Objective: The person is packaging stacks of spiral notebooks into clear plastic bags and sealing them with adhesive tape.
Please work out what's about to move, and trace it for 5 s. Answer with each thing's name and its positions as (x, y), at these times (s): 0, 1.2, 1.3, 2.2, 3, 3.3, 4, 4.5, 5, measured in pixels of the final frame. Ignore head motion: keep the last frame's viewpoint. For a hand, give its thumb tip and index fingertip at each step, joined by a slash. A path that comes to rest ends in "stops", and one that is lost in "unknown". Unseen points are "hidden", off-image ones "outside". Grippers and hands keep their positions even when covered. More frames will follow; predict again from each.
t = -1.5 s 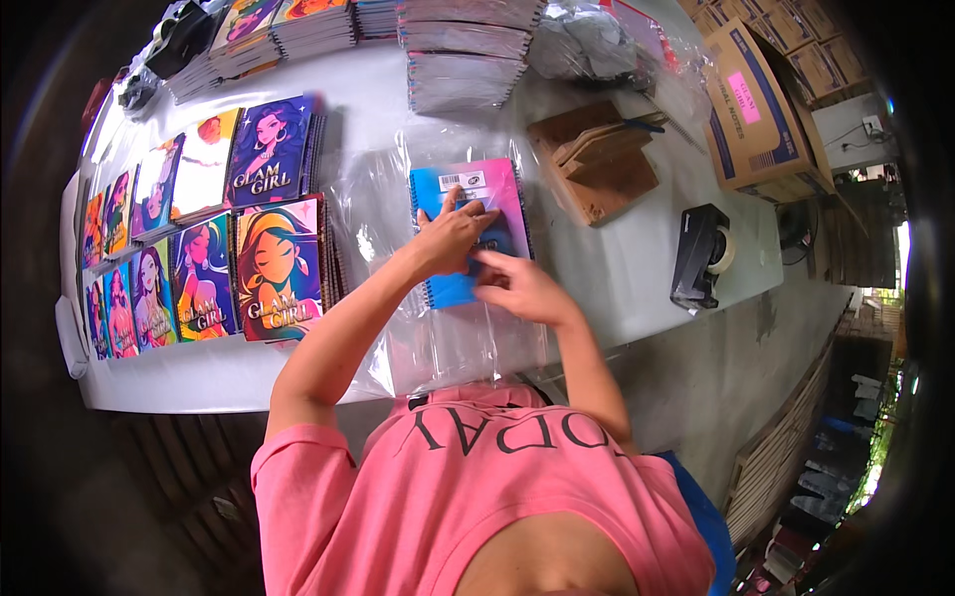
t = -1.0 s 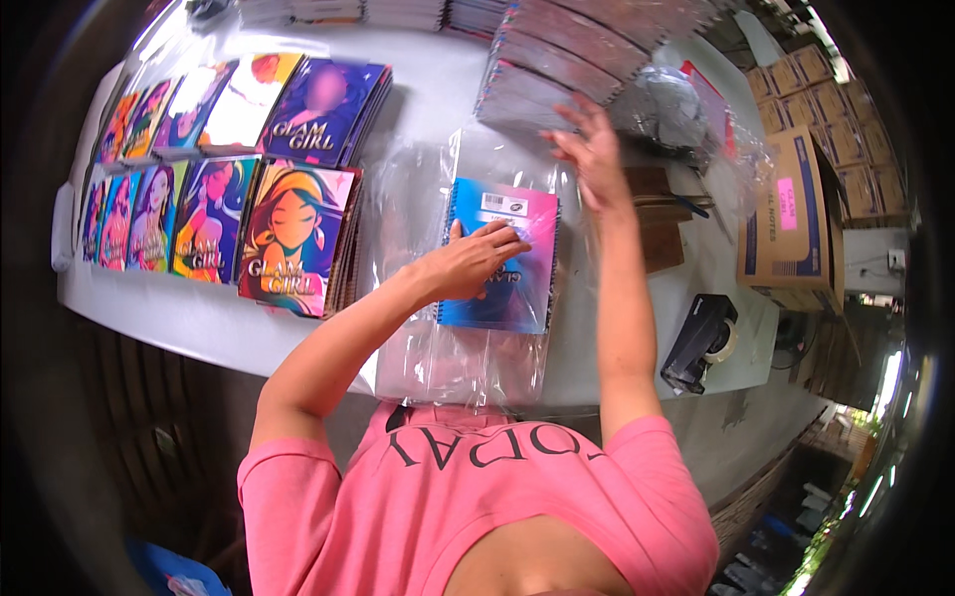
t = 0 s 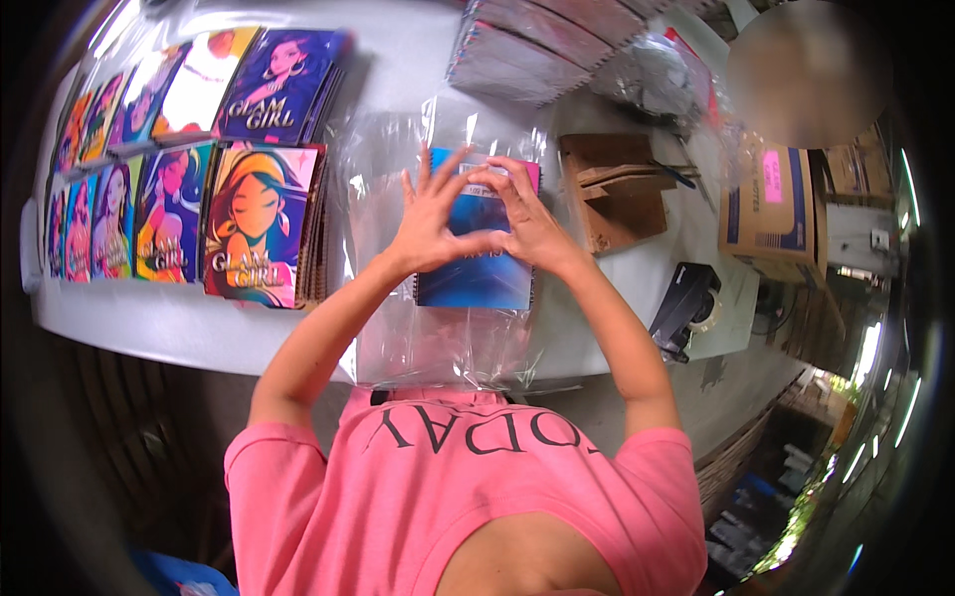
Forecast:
stack of spiral notebooks in clear plastic: (477, 231) (456, 221) (460, 224) (482, 228) (481, 266) (476, 241) (488, 290) (492, 284) (492, 277)
strip of clear tape: hidden (663, 358) (653, 361) (521, 225) hidden hidden hidden hidden hidden
left hand: (497, 256)/(491, 186) (445, 231)/(462, 154) (446, 234)/(465, 158) (481, 247)/(478, 161) (446, 289)/(428, 243) (445, 290)/(421, 229) (435, 312)/(420, 282) (436, 330)/(467, 317) (439, 334)/(501, 319)
right hand: (489, 230)/(474, 178) (683, 360)/(671, 353) (659, 366)/(655, 367) (524, 230)/(556, 219) (496, 308)/(559, 251) (545, 336)/(566, 330) (510, 338)/(540, 274) (650, 412)/(679, 354) (678, 285)/(682, 258)

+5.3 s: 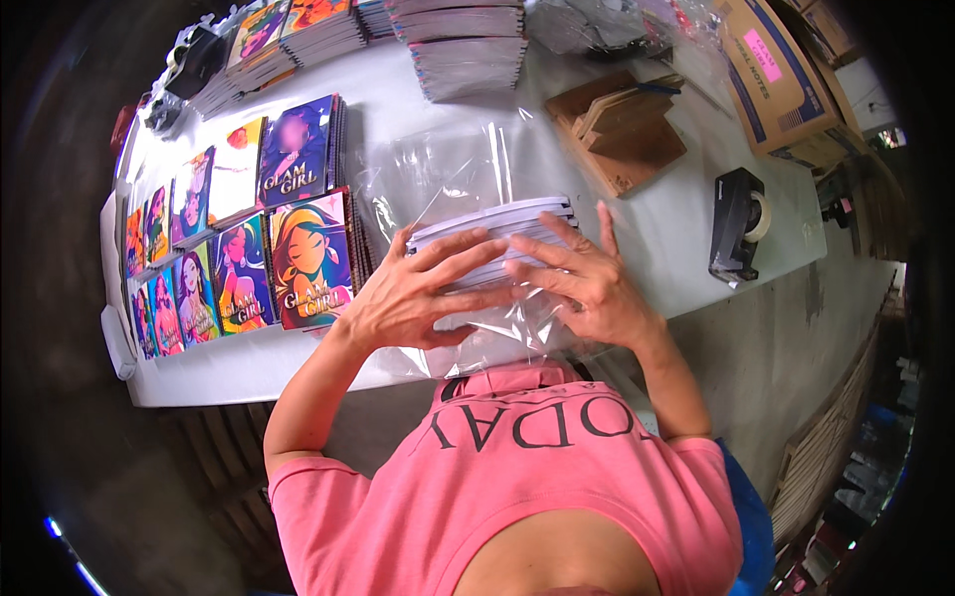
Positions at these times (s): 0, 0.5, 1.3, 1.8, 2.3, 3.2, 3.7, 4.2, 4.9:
strip of clear tape: hidden hidden (734, 277) (504, 197) hidden hidden hidden hidden hidden
left hand: (462, 334)/(514, 292) (459, 330)/(502, 248) (444, 324)/(508, 261) (459, 320)/(529, 270) (490, 249)/(457, 205) (465, 142)/(463, 109) (477, 215)/(477, 209) (476, 276)/(492, 269) (473, 268)/(479, 270)
right hand: (562, 291)/(514, 266) (751, 244)/(757, 211) (742, 262)/(740, 258) (533, 216)/(502, 120) (535, 259)/(529, 232) (520, 205)/(513, 151) (530, 221)/(524, 194) (656, 258)/(647, 240) (763, 279)/(754, 278)

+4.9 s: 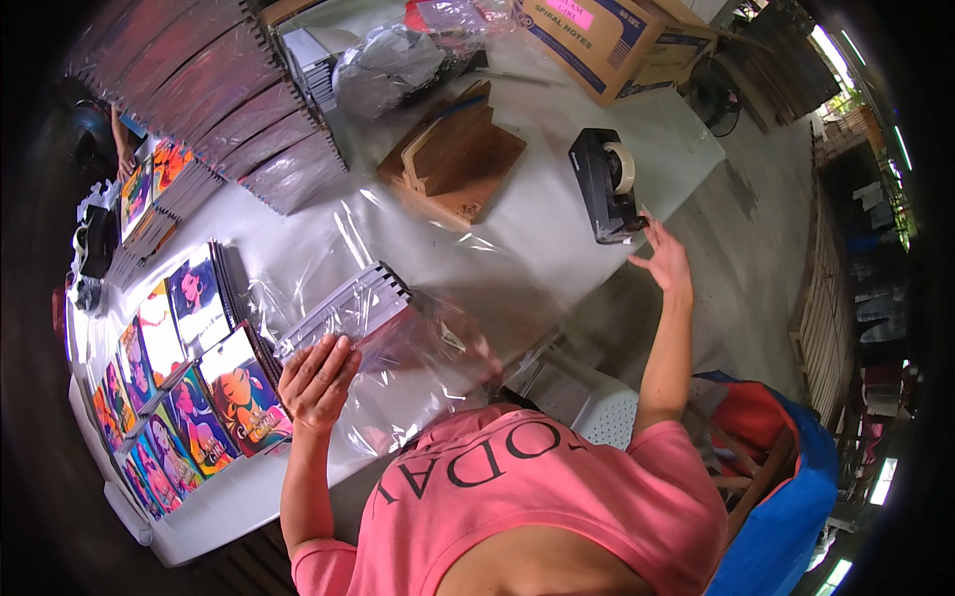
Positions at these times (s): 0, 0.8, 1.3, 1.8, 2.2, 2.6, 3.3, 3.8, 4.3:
strip of clear tape: (639, 226) (410, 303) (366, 356) (415, 489) outside outside (358, 356) (386, 372) (357, 383)
left hand: (350, 356)/(353, 357) (355, 355)/(350, 351) (363, 372)/(360, 360) (365, 353)/(347, 368) stops
right hand: (659, 219)/(649, 223) (432, 286)/(406, 291) (378, 348)/(371, 358) (434, 442)/(402, 478) outside outside (379, 343)/(365, 367) (396, 365)/(395, 387) (369, 367)/(368, 389)

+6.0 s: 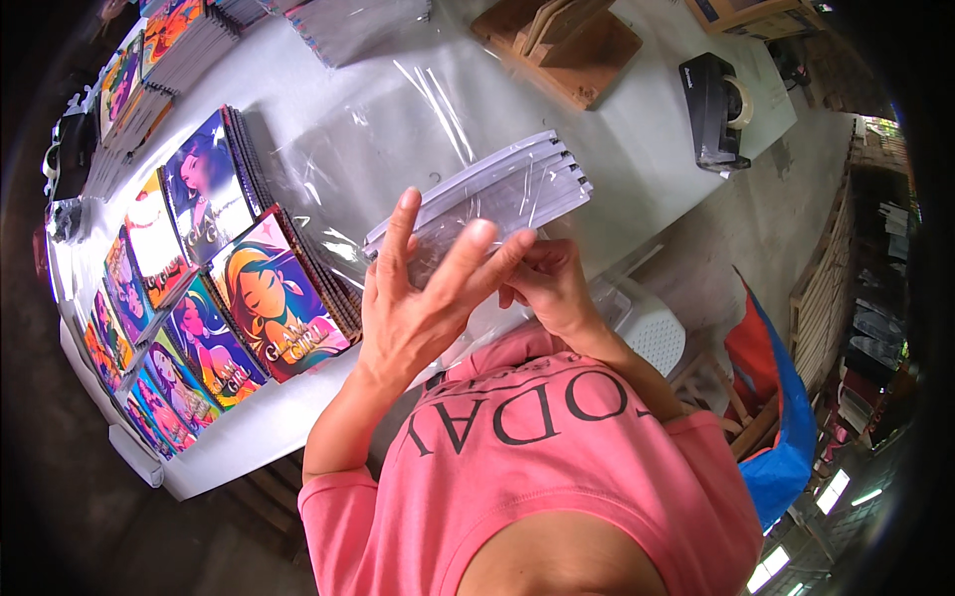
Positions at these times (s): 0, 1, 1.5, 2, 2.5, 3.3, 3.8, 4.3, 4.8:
stack of spiral notebooks in clear plastic: (485, 201) (476, 185) (462, 236) (478, 255) (478, 255) (476, 225) (488, 215) (480, 221) (480, 236)
strip of clear tape: hidden hidden hidden hidden hidden hidden hidden (713, 171) (430, 169)
left hand: (462, 253)/(512, 233) (528, 195)/(510, 74) (428, 290)/(392, 251) (501, 388)/(462, 387) (479, 337)/(385, 313) (443, 334)/(481, 233) (415, 348)/(485, 236) (412, 351)/(478, 238) unknown
right hand: (492, 261)/(485, 280) (442, 369)/(425, 348) (532, 259)/(518, 156) (623, 299)/(605, 217) (565, 281)/(570, 205) (430, 145)/(398, 140) (733, 141)/(733, 144) (722, 180)/(720, 182) (500, 213)/(425, 79)

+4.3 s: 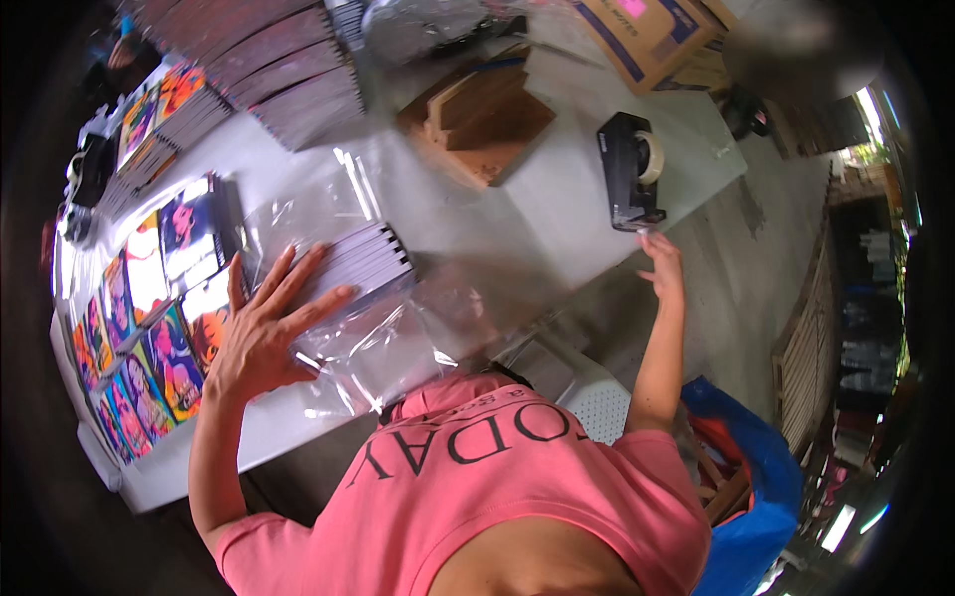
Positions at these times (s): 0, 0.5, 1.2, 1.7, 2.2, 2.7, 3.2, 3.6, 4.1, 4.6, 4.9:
stack of spiral notebooks in clear plastic: (346, 274) (337, 283) (333, 279) (343, 271) (337, 281) (356, 275) (337, 277) (335, 262) (345, 280) (346, 283) (326, 295)
strip of clear tape: (643, 234) (311, 235) (369, 244) outside (333, 358) (369, 244) hidden hidden hidden hidden hidden
right hand: (652, 241)/(652, 244) (358, 268)/(312, 170) (375, 216)/(331, 137) outside (338, 363)/(343, 356) (381, 236)/(413, 217) (356, 296)/(315, 281) (370, 277)/(383, 239) (338, 279)/(360, 136) (355, 229)/(347, 220) (358, 245)/(338, 244)

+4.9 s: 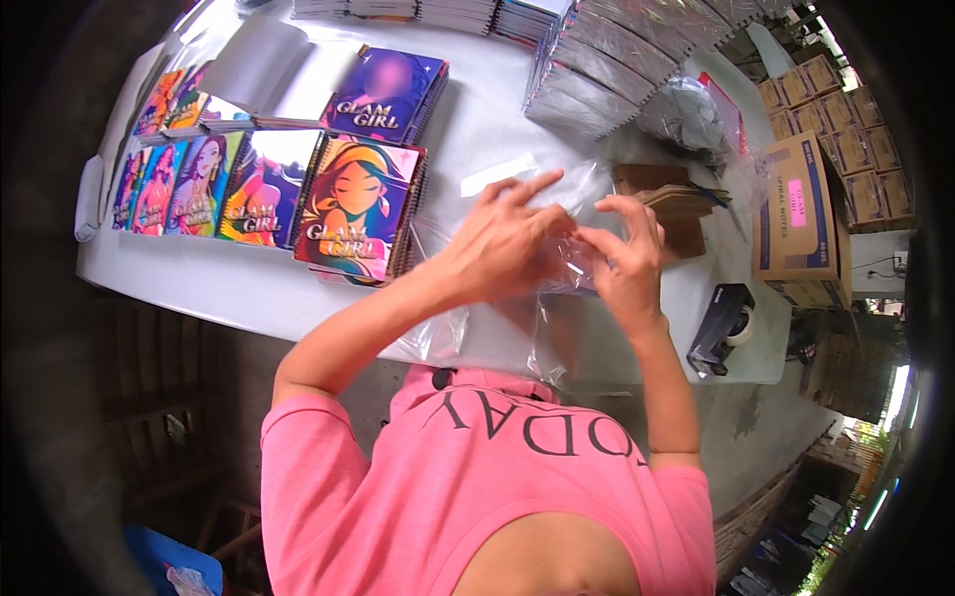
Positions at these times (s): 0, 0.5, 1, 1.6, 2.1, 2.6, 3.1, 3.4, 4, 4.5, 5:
stack of spiral notebooks in clear plastic: (540, 259) (556, 255) (556, 250) (545, 250) (559, 253) (566, 257) (558, 263) (557, 263) (663, 327) (759, 368) (753, 375)
strip of clear tape: hidden hidden hidden (694, 377) (633, 359) (552, 305) hidden hidden hidden hidden hidden
left hand: (549, 267)/(572, 219) (525, 279)/(550, 278) (517, 268)/(539, 273) (510, 266)/(527, 269) (523, 272)/(548, 265) (531, 284)/(568, 268) (528, 313)/(570, 244) (542, 288)/(558, 215) (606, 310)/(613, 301) (749, 416)/(760, 365) (775, 368)/(761, 364)
right hand: (587, 244)/(581, 232) (683, 328)/(696, 308) (722, 348)/(711, 351) (697, 386)/(700, 384) (662, 351)/(643, 345) (556, 291)/(533, 310) (549, 285)/(531, 306) (533, 290)/(523, 318) (726, 364)/(693, 301) (755, 399)/(754, 369) (762, 410)/(762, 389)

